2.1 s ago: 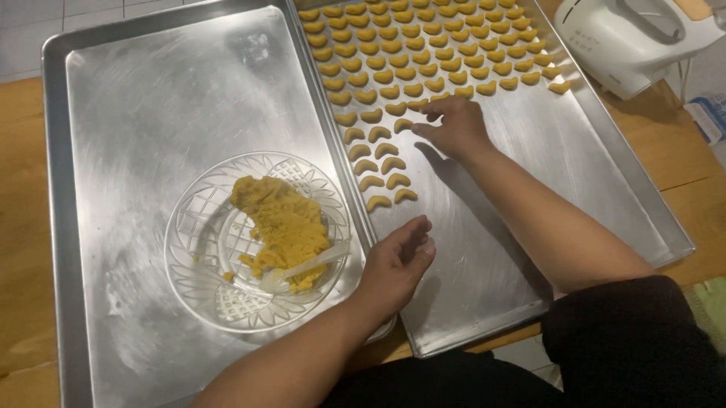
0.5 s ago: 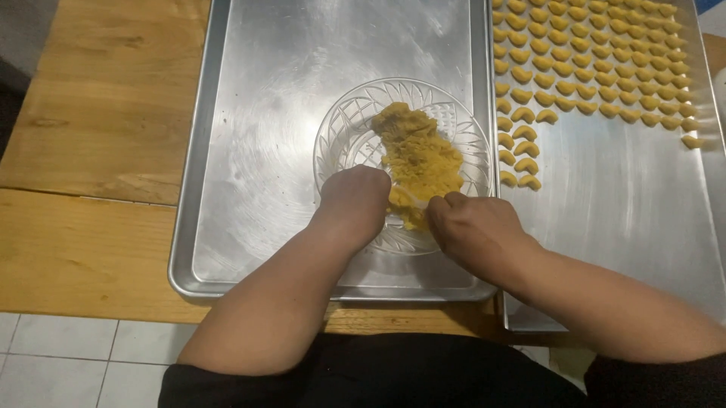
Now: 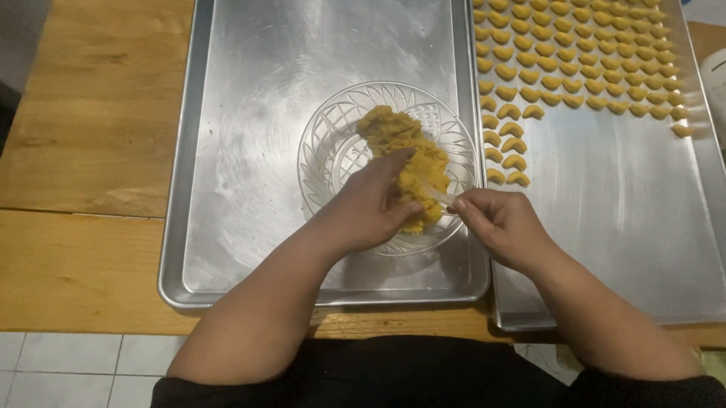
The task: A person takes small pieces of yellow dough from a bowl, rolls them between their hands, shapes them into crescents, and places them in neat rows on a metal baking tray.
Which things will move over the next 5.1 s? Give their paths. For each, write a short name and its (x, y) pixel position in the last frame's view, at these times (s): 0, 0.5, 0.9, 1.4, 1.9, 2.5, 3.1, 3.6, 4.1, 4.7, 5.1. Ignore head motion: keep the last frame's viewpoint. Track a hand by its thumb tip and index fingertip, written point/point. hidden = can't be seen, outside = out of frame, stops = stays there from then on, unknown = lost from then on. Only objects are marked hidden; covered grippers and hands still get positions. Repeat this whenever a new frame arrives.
translucent plastic spoon: (438, 195) (445, 205) (443, 206) (455, 200) (455, 210) (479, 223) (461, 199) (488, 204) stops
small yellow dough piece: (408, 185) (412, 189) (411, 190) (431, 193) (424, 202) (448, 220) (411, 191) hidden hidden hidden hidden
left hand: (415, 205)/(408, 155) (424, 198)/(429, 165) (428, 187)/(428, 178) (440, 202)/(441, 169) (412, 188)/(414, 185) (464, 240)/(456, 199) (404, 184)/(415, 175) (558, 209)/(552, 218) (646, 187)/(676, 215) (637, 171)/(703, 226) (632, 167)/(719, 228)
right hand: (459, 198)/(446, 211) (459, 208)/(448, 209) (456, 214)/(450, 211) (477, 205)/(462, 210) (473, 212)/(460, 216) (494, 232)/(493, 243) (460, 216)/(467, 197) (599, 229)/(639, 175) (643, 328)/(693, 216) (658, 262)/outside (652, 269)/outside

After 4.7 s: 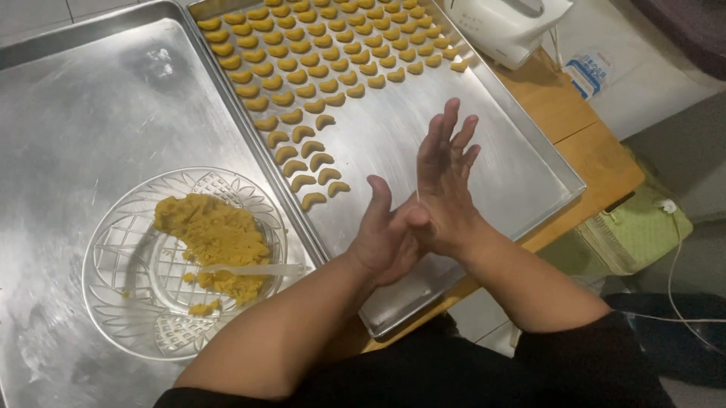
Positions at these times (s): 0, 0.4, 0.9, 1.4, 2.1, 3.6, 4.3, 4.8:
small yellow dough piece: hidden hidden hidden hidden hidden (421, 202) (411, 191) (363, 147)
left hand: (357, 171)/(456, 172) (344, 173)/(458, 173) (361, 186)/(442, 172) (378, 173)/(399, 169) (344, 191)/(416, 162) (408, 183)/(420, 174) (397, 189)/(407, 180) (311, 148)/(274, 115)
right hand: (406, 242)/(425, 131) (405, 251)/(424, 135) (382, 288)/(409, 162) (372, 323)/(378, 229) (384, 269)/(400, 160) (412, 211)/(409, 193) (406, 195)/(407, 177) (368, 150)/(368, 137)

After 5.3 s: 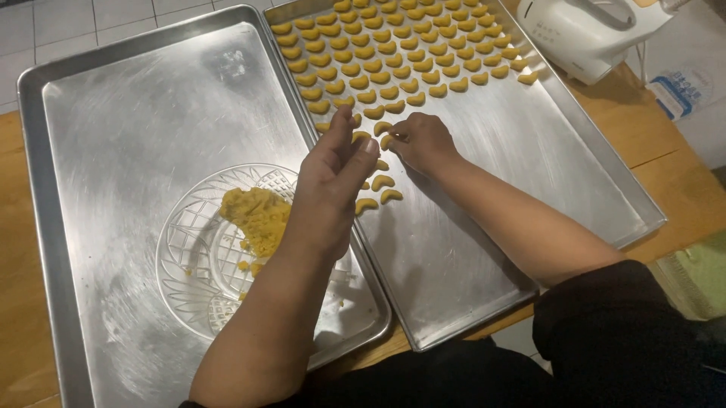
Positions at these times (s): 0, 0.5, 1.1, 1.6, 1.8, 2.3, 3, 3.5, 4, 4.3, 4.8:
translucent plastic spoon: (305, 270) (305, 270) (305, 270) (305, 270) (305, 270) (305, 270) (276, 242) (274, 271) (272, 303) (273, 290) (282, 267)
small yellow dough piece: hidden hidden hidden hidden hidden hidden hidden hidden (258, 308) (252, 295) (255, 270)
left hand: (372, 144)/(344, 110) (374, 144)/(345, 112) (377, 142)/(348, 111) (384, 140)/(356, 115) (386, 141)/(356, 115) (281, 181)/(295, 156) (230, 278)/(227, 255) (241, 307)/(242, 294) (245, 311)/(248, 297) (242, 303)/(240, 283) (237, 280)/(248, 252)
right hand: (393, 142)/(390, 131) (395, 146)/(394, 131) (400, 145)/(400, 134) (404, 144)/(403, 133) (411, 137)/(409, 124) (365, 179)/(357, 166) (309, 251)/(305, 242) (303, 274)/(301, 273) (282, 295)/(304, 300) (284, 282)/(301, 288) (294, 260)/(300, 273)

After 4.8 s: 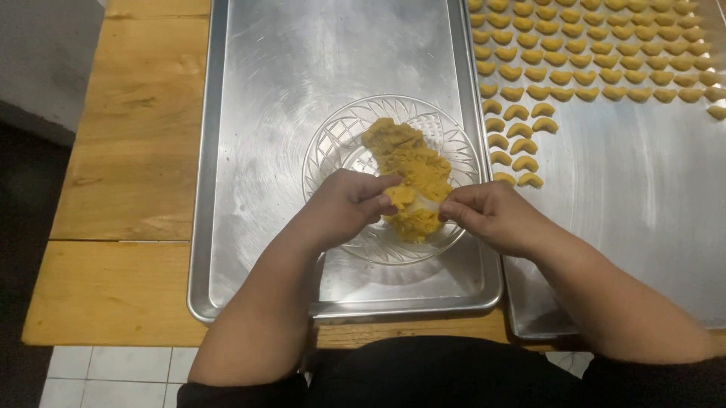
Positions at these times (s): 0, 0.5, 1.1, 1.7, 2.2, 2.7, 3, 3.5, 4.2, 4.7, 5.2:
translucent plastic spoon: (429, 204) (424, 204) (426, 199) (430, 197) (428, 202) (429, 199) (428, 197) (427, 202) (424, 201) (434, 192) (438, 190)
small yellow dough piece: (399, 197) (398, 193) (398, 190) (401, 188) (400, 188) (404, 189) (401, 185) (399, 189) (402, 191) (410, 176) (404, 178)
left hand: (387, 199)/(396, 179) (405, 204)/(387, 172) (398, 178)/(397, 177) (395, 159)/(408, 174) (413, 189)/(408, 187) (417, 196)/(410, 167) (411, 187)/(406, 166) (419, 186)/(416, 175) (406, 173)/(412, 176) (414, 182)/(409, 165) (381, 189)/(393, 166)

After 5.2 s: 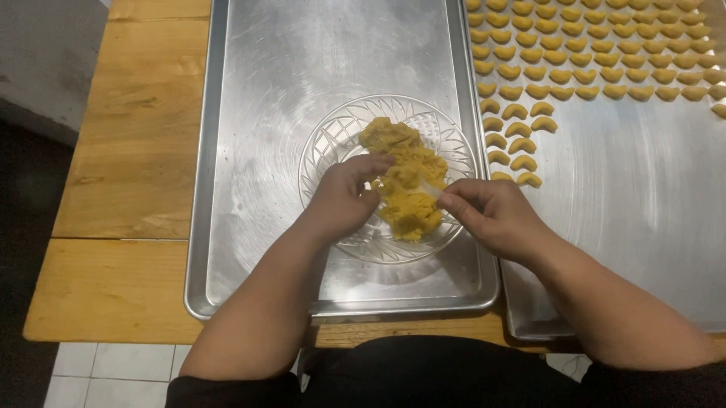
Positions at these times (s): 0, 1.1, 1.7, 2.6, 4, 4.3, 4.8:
translucent plastic spoon: (431, 189) (401, 221) (391, 239) stops
small yellow dough piece: (398, 178) (380, 193) hidden hidden hidden hidden hidden
left hand: (376, 189)/(388, 166) (378, 160)/(393, 181) (393, 181)/(405, 156) (413, 210)/(462, 158) (383, 200)/(491, 160) (387, 193)/(492, 175) (392, 256)/(470, 190)
right hand: (444, 190)/(433, 203) (419, 226)/(410, 211) (426, 213)/(423, 183) (433, 275)/(428, 151) (430, 201)/(487, 158) (417, 256)/(464, 188) (443, 171)/(535, 135)

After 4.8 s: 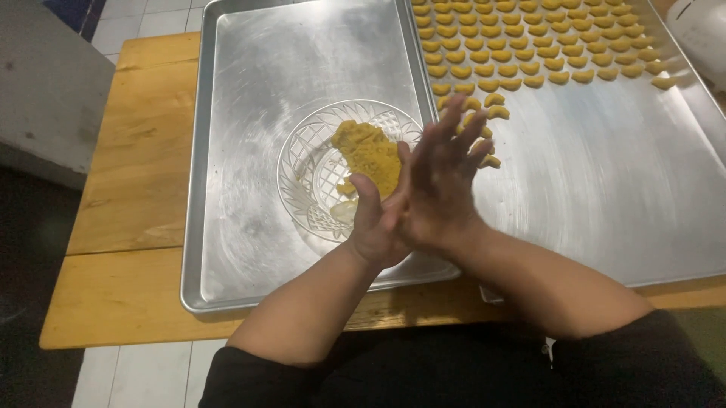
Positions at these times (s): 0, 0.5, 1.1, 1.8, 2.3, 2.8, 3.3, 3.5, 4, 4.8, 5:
translucent plastic spoon: (349, 211) (349, 211) (349, 211) (349, 211) (349, 211) (349, 211) (349, 211) (349, 211) (349, 211) (372, 178) (381, 173)
small yellow dough piece: hidden hidden (402, 205) (476, 201) (476, 204) (491, 180) (465, 178) (469, 176) (471, 172) hidden hidden
left hand: (350, 222)/(411, 157) (348, 218)/(393, 159) (339, 170)/(415, 142) (468, 205)/(470, 190) (472, 220)/(469, 200) (487, 242)/(486, 210) (479, 231)/(477, 199) (475, 228)/(472, 194) (460, 221)/(470, 190) (357, 217)/(355, 189) (370, 225)/(352, 215)
right hand: (390, 147)/(445, 97) (385, 179)/(441, 100) (407, 233)/(406, 196) (477, 207)/(473, 190) (484, 205)/(478, 188) (498, 177)/(496, 168) (473, 179)/(469, 175) (477, 179)/(476, 172) (483, 175)/(485, 161) (423, 187)/(416, 183) (441, 181)/(425, 175)

